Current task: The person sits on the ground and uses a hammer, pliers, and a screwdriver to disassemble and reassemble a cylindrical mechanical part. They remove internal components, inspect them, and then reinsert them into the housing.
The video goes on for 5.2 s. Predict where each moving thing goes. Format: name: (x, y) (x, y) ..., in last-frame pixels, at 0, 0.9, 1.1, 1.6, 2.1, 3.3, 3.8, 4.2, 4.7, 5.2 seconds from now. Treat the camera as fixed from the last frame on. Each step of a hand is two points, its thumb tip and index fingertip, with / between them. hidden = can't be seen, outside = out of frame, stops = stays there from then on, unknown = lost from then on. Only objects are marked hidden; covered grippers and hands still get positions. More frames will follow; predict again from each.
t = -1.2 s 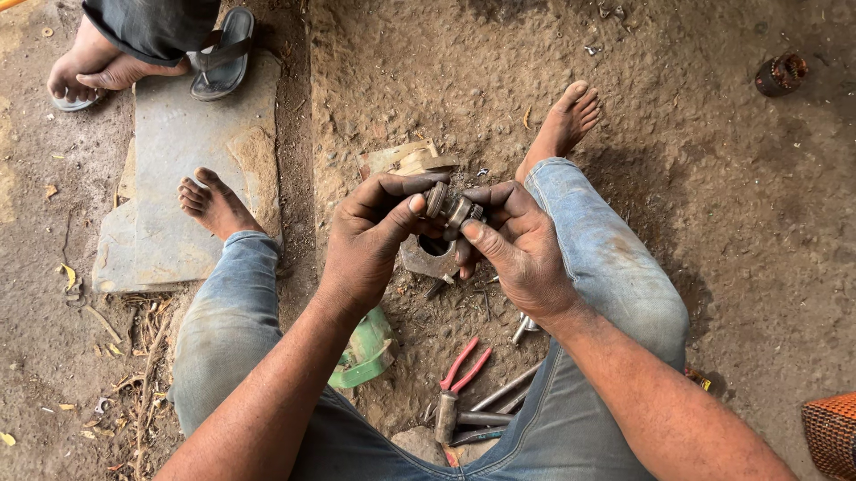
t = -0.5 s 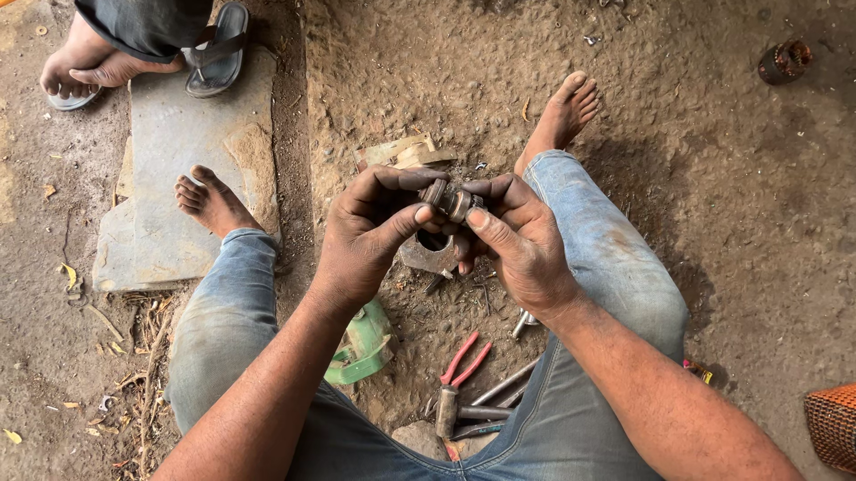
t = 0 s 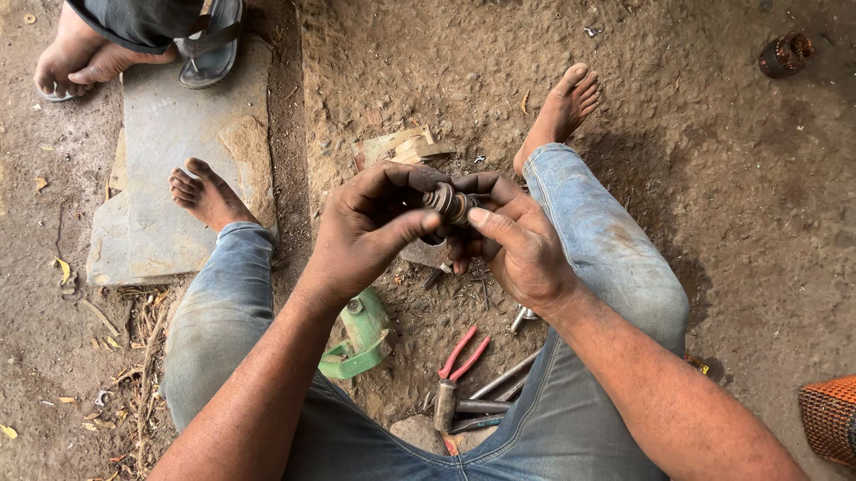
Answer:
cylindrical metal shaft assembly: (459, 210) (456, 227) (458, 222) (447, 237) (443, 227) (415, 175) (410, 188) (423, 206) (429, 215) (443, 227)
round metal bearing ring: (440, 200) (422, 210) (435, 220) hidden hidden (425, 163) (420, 179) (434, 199) (438, 210) (454, 222)
red-handled pliers: (456, 363) (456, 363) (456, 363) (456, 363) (456, 363) (449, 374) (447, 302) (585, 229) (631, 257) (665, 278)
left hand: (431, 217)/(428, 184) (410, 198)/(416, 184) (426, 216)/(428, 193) (442, 229)/(439, 216) (460, 249)/(445, 199) (426, 196)/(427, 154) (451, 190)/(426, 185) (461, 209)/(435, 201) (468, 221)/(447, 220) (475, 236)/(458, 234)
right hand: (479, 211)/(461, 191) (462, 206)/(444, 202) (468, 197)/(444, 197) (461, 202)/(424, 206) (464, 207)/(446, 163) (461, 365)/(453, 351) (472, 313)/(481, 319) (585, 242)/(611, 218) (587, 248)/(611, 236) (591, 255)/(618, 243)

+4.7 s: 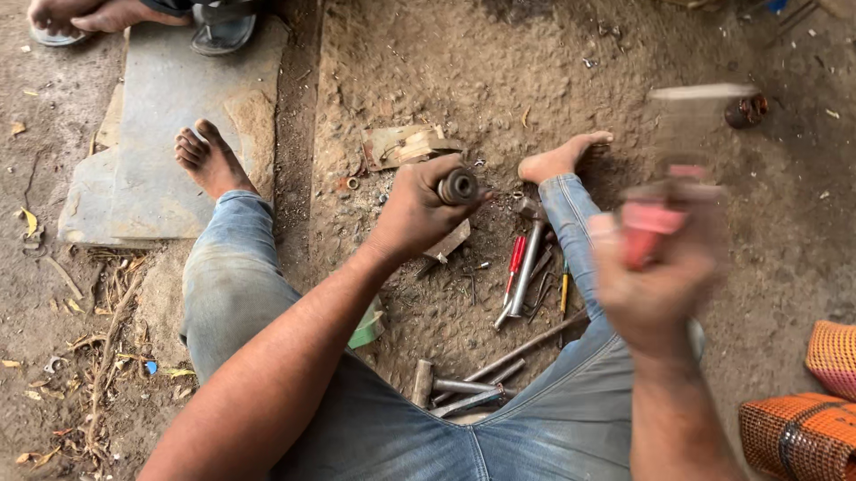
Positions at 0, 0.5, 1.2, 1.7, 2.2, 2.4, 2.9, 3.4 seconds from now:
cylindrical metal shaft assembly: (452, 190) (463, 203) (467, 204) (468, 210) (462, 220) (465, 220) (459, 222) (477, 227)
round metal bearing ring: (461, 186) (473, 199) hidden hidden hidden (473, 217) (461, 220) (490, 226)
red-handled pliers: (665, 200) (691, 218) (514, 240) (520, 250) (512, 254) (586, 259) (585, 282) (606, 263)
left hand: (488, 199)/(468, 196) (491, 214)/(476, 211) (490, 218)/(486, 208) (494, 226)/(491, 214) (489, 231)/(486, 221) (503, 240)/(476, 232) (503, 259)/(470, 241) (505, 243)/(482, 231)
right hand: (605, 218)/(629, 206) (608, 224)/(634, 212) (537, 248)/(547, 244) (535, 257)/(548, 238) (514, 269)/(530, 249) (533, 285)/(555, 264) (533, 306)/(556, 293) (539, 287)/(564, 266)

